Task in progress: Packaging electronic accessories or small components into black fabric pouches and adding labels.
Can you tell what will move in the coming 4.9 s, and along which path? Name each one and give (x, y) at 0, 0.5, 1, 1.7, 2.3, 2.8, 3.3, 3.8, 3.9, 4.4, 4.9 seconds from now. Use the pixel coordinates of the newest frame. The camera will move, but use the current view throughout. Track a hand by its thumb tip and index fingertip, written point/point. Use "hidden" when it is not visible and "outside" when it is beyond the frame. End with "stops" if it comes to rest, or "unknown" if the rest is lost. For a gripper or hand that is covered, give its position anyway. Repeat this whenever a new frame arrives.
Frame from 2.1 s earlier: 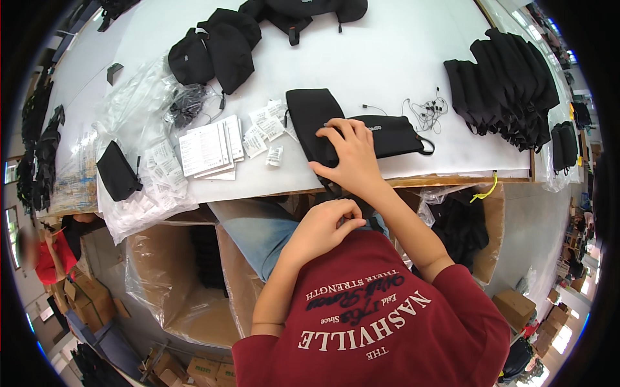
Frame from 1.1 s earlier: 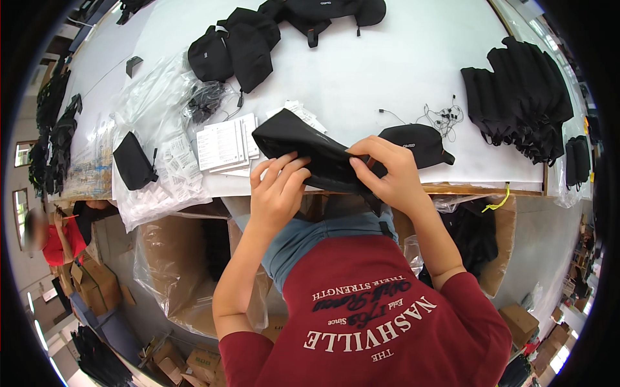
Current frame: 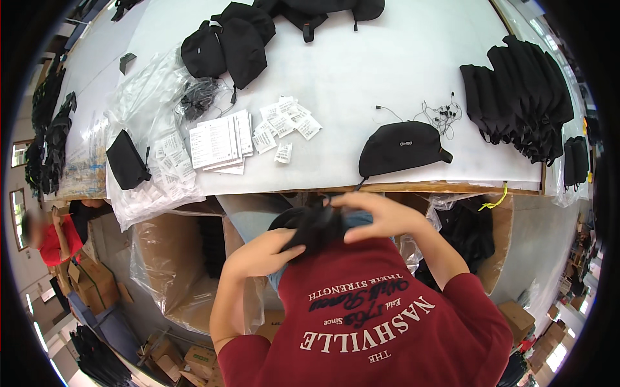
black zippered fabric pouch: (312, 226) (292, 234) (283, 230) (322, 210) (334, 220) (333, 199) (282, 172) (287, 171) (287, 170) (321, 188) (266, 163)
black card hang tag: hidden (362, 187) (392, 161) (352, 149) hidden hidden hidden hidden hidden hidden hidden
small white desiccant packet: (283, 153) (283, 153) (283, 153) (283, 153) (283, 153) (320, 176) hidden hidden hidden hidden hidden
left hand: (301, 251)/(306, 240) (288, 261)/(283, 252) (270, 251)/(260, 245) (308, 246)/(298, 235) (322, 211)/(316, 199) (312, 179)/(314, 167) (284, 183)/(282, 166) (289, 182)/(274, 168) (291, 183)/(278, 167) (328, 200)/(321, 178) (263, 163)/(264, 147)
right hand: (345, 230)/(330, 206) (353, 191)/(344, 193) (387, 172)/(384, 166) (349, 157)/(359, 156) (361, 244)/(365, 230) (364, 219)/(372, 211) (327, 211)/(325, 199) (348, 171)/(338, 171) (345, 175)/(335, 178) (345, 149)/(348, 141) (326, 225)/(325, 220)

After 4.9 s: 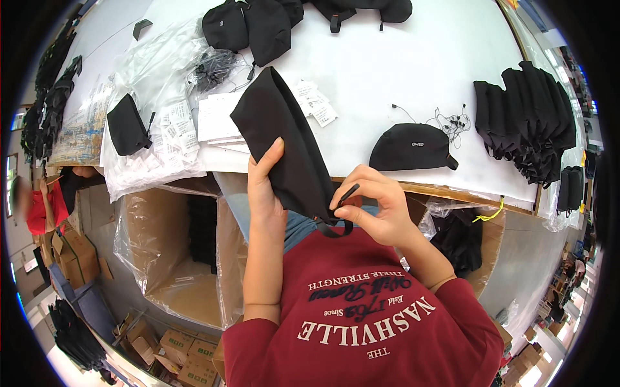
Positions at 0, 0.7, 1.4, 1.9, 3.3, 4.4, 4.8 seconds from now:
black zippered fabric pouch: (283, 143) (276, 149) (275, 152) (276, 151) (265, 155) (267, 153) (310, 174)
left hand: (278, 143)/(279, 127) (258, 148)/(270, 135) (255, 151)/(268, 136) (255, 149)/(269, 135) (244, 146)/(262, 147) (249, 144)/(258, 134) (265, 179)/(263, 154)
right hand: (338, 213)/(338, 208) (335, 222)/(342, 199) (340, 230)/(342, 222) (326, 237)/(314, 229) (333, 218)/(322, 205) (331, 215)/(322, 205) (339, 196)/(322, 161)

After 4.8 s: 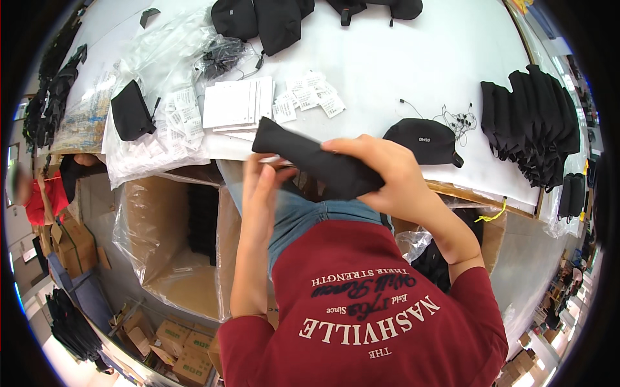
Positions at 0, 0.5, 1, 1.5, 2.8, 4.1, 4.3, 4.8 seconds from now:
black zippered fabric pouch: (318, 163) (339, 183) (550, 133) (553, 121) hidden hidden hidden hidden
black card hang tag: hidden hidden hidden hidden (224, 107) (289, 120) (318, 154) (323, 157)
thin black tag string: hidden hidden hidden hidden hidden (375, 119) (330, 127) (339, 138)
left hand: (271, 166)/(270, 142) (299, 211)/(304, 175) (317, 181)/(323, 168) (327, 177)/(331, 174) (223, 97)/(222, 93) (283, 109)/(278, 95) (318, 138)/(314, 119) (329, 147)/(328, 131)
right hand: (346, 185)/(331, 149) (371, 168)/(371, 153) (563, 176)/(568, 171) (559, 156)/(566, 150) (429, 109)/(434, 111) (371, 123)/(372, 122) (332, 137)/(338, 131) (343, 144)/(348, 140)

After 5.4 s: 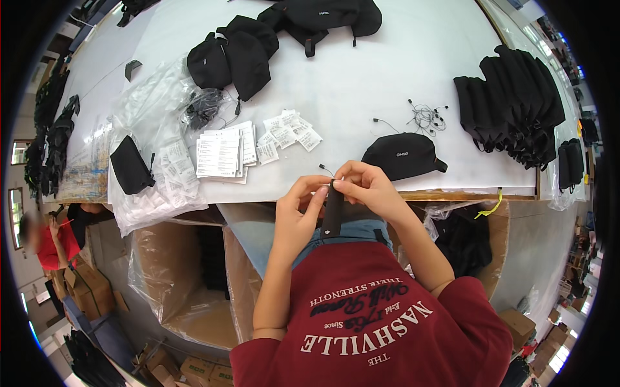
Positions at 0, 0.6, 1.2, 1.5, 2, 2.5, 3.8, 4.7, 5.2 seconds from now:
black zippered fabric pouch: (400, 156) (401, 158) (303, 138) (301, 138) (301, 137) (300, 144) (294, 154) (303, 141) (320, 185)
black card hang tag: (332, 213) (415, 241) (380, 203) hidden hidden hidden hidden hidden hidden
thin black tag string: (327, 172) (420, 207) (377, 179) (344, 182) (340, 185) (331, 194) (326, 208) hidden hidden
left hand: (325, 190)/(327, 183) (374, 166)/(365, 151) (290, 144)/(287, 137) (334, 198)/(330, 195) (332, 190)/(330, 185) (326, 196)/(326, 195) (329, 218)/(325, 218) (354, 226)/(351, 217) (315, 213)/(318, 198)
right hand: (335, 185)/(335, 184) (420, 213)/(420, 217) (380, 191)/(380, 192) (348, 182)/(348, 179) (345, 183)/(346, 180) (340, 198)/(338, 191) (334, 208)/(340, 210) (322, 172)/(318, 150) (358, 192)/(347, 179)

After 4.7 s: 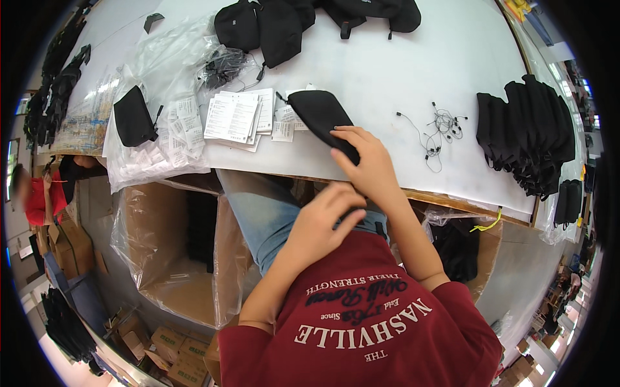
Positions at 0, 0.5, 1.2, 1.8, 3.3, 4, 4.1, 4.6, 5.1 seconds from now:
black zippered fabric pouch: (325, 119) (339, 165) (332, 186) (322, 161) (322, 164) (341, 154) (337, 151) (334, 159) (329, 159)
black card hang tag: hidden hidden hidden (341, 199) (400, 125) (353, 150) hidden hidden hidden
thin black tag string: hidden hidden hidden (364, 176) (380, 156) hidden hidden hidden hidden
small white desiccant packet: (283, 131) (283, 131) (283, 131) (283, 131) (283, 131) (283, 131) (283, 131) (283, 131) (268, 123)
left hand: (362, 214)/(361, 204) (324, 195)/(332, 179) (319, 211)/(330, 203) (324, 193)/(323, 178) (326, 189)/(330, 178) (336, 181)/(337, 170) (337, 180)/(338, 170) (305, 138)/(301, 121) (289, 127)/(281, 120)
right hand: (336, 155)/(335, 132) (375, 180)/(366, 165) (363, 174)/(354, 164) (357, 203)/(372, 165) (406, 117)/(397, 128) (363, 150)/(383, 150) (349, 159)/(366, 155) (361, 178)/(370, 168) (361, 178)/(370, 169)

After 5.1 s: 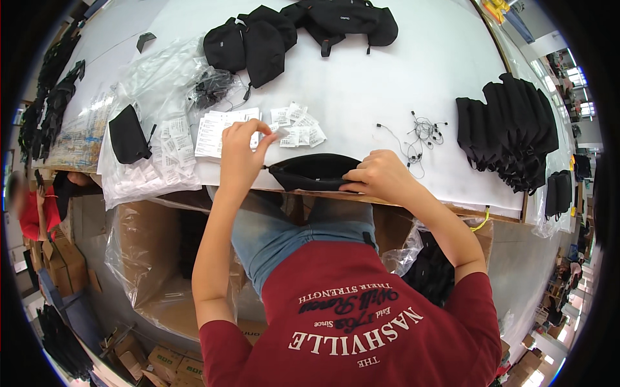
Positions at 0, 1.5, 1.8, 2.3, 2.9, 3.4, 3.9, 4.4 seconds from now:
black zippered fabric pouch: (315, 172) (324, 186) (311, 177) (275, 169) (276, 166) (314, 187) (355, 190) (576, 149)
left hand: (275, 143)/(268, 137) (322, 195)/(323, 178) (308, 178)/(314, 170) (260, 165)/(279, 166) (263, 164)/(276, 155) (279, 201)/(247, 159) (283, 196)/(275, 162) (221, 149)/(196, 134)
right hand: (346, 189)/(355, 180) (350, 141)/(350, 121) (335, 165)/(338, 159) (318, 223)/(320, 217) (323, 207)/(317, 178) (352, 196)/(345, 157) (401, 191)/(397, 169) (568, 158)/(579, 159)

